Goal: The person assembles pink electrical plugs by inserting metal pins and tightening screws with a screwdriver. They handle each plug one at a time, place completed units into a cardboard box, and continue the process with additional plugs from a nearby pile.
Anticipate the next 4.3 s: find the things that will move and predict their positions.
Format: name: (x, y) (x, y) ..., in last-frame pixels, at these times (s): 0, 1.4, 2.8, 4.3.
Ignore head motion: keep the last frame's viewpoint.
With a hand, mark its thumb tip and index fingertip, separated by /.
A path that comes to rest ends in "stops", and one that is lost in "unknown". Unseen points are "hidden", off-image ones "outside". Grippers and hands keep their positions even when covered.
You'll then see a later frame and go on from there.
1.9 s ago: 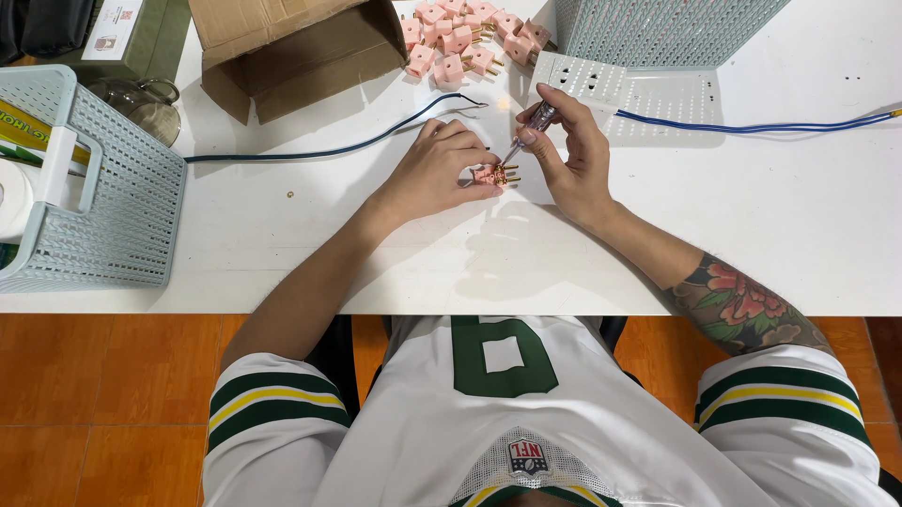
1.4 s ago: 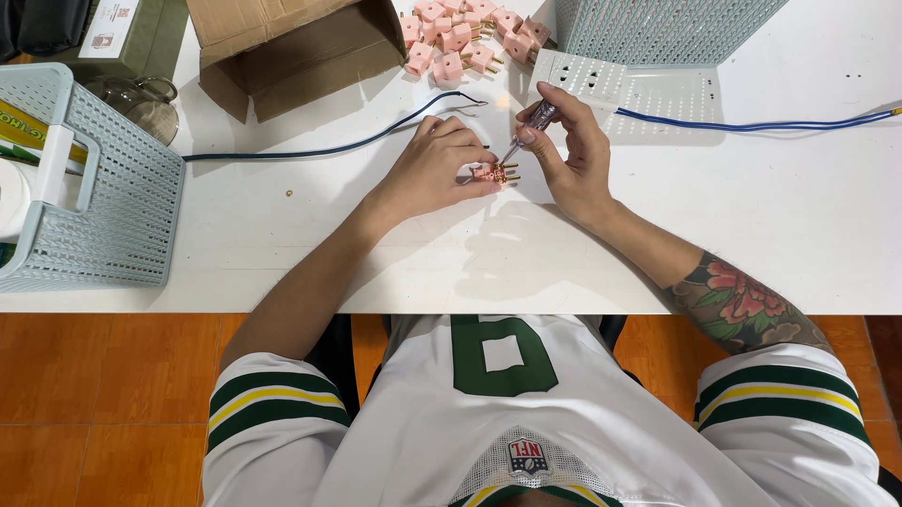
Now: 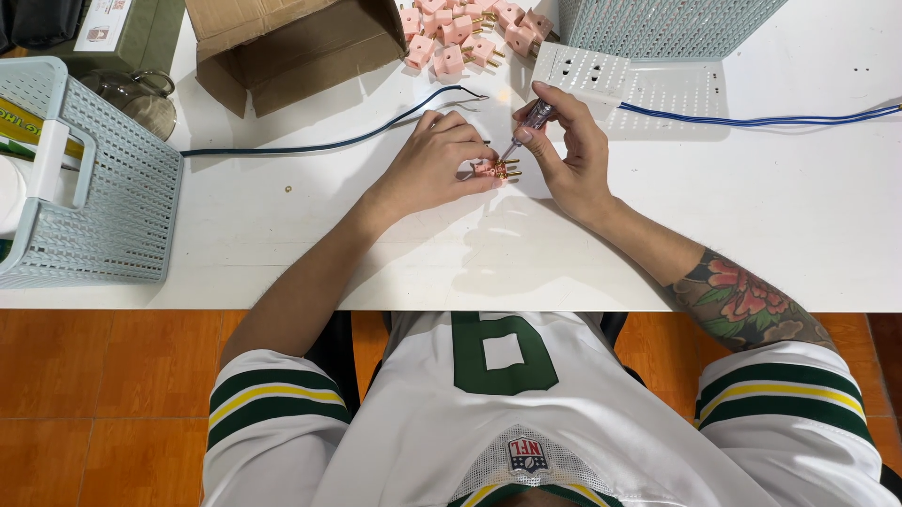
clear-handled tester screwdriver: (524, 131) (524, 132) (521, 127) (536, 96)
left hand: (501, 183)/(490, 168) (500, 183)/(491, 168) (500, 184)/(491, 166) (448, 115)/(448, 87)
right hand: (521, 131)/(537, 89) (519, 132)/(535, 90) (516, 129)/(526, 87) (550, 111)/(547, 107)

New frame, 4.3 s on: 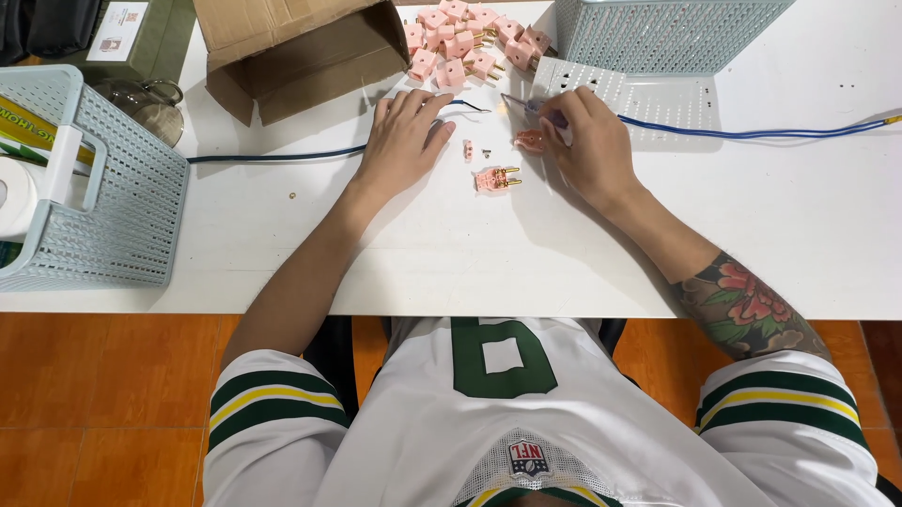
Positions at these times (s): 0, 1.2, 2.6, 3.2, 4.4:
clear-handled tester screwdriver: (536, 108) (517, 113) stops
left hand: (450, 126)/(451, 99) (475, 126)/(460, 141) (478, 132)/(467, 150) (477, 137)/(470, 151) (487, 191)/(481, 168)
right hand: (549, 123)/(547, 118) (505, 156)/(504, 146) (497, 166)/(504, 158) (499, 171)/(508, 163) (508, 177)/(517, 168)

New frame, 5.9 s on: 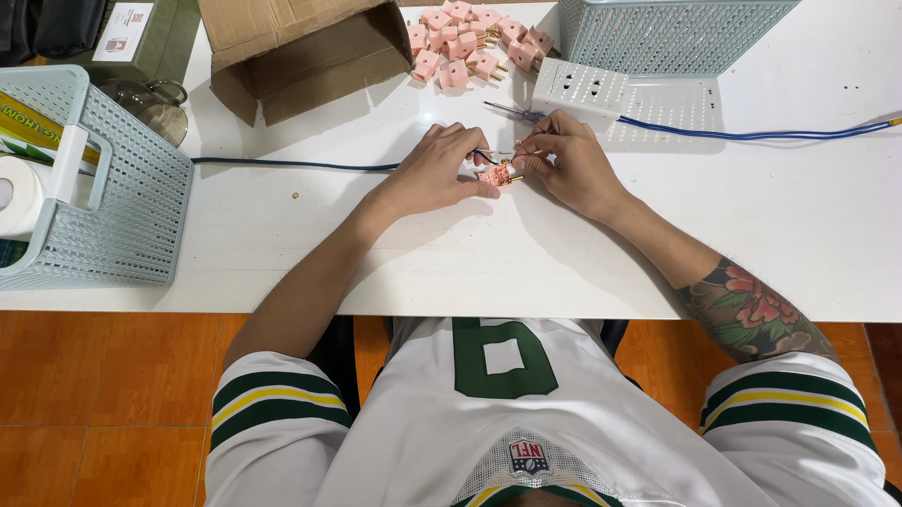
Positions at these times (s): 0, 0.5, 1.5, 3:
brass plug pin: (509, 162) (509, 157) (504, 157) (511, 140)
left hand: (500, 190)/(485, 163) (491, 159)/(485, 158) (490, 156)/(484, 158) (488, 135)/(484, 156)

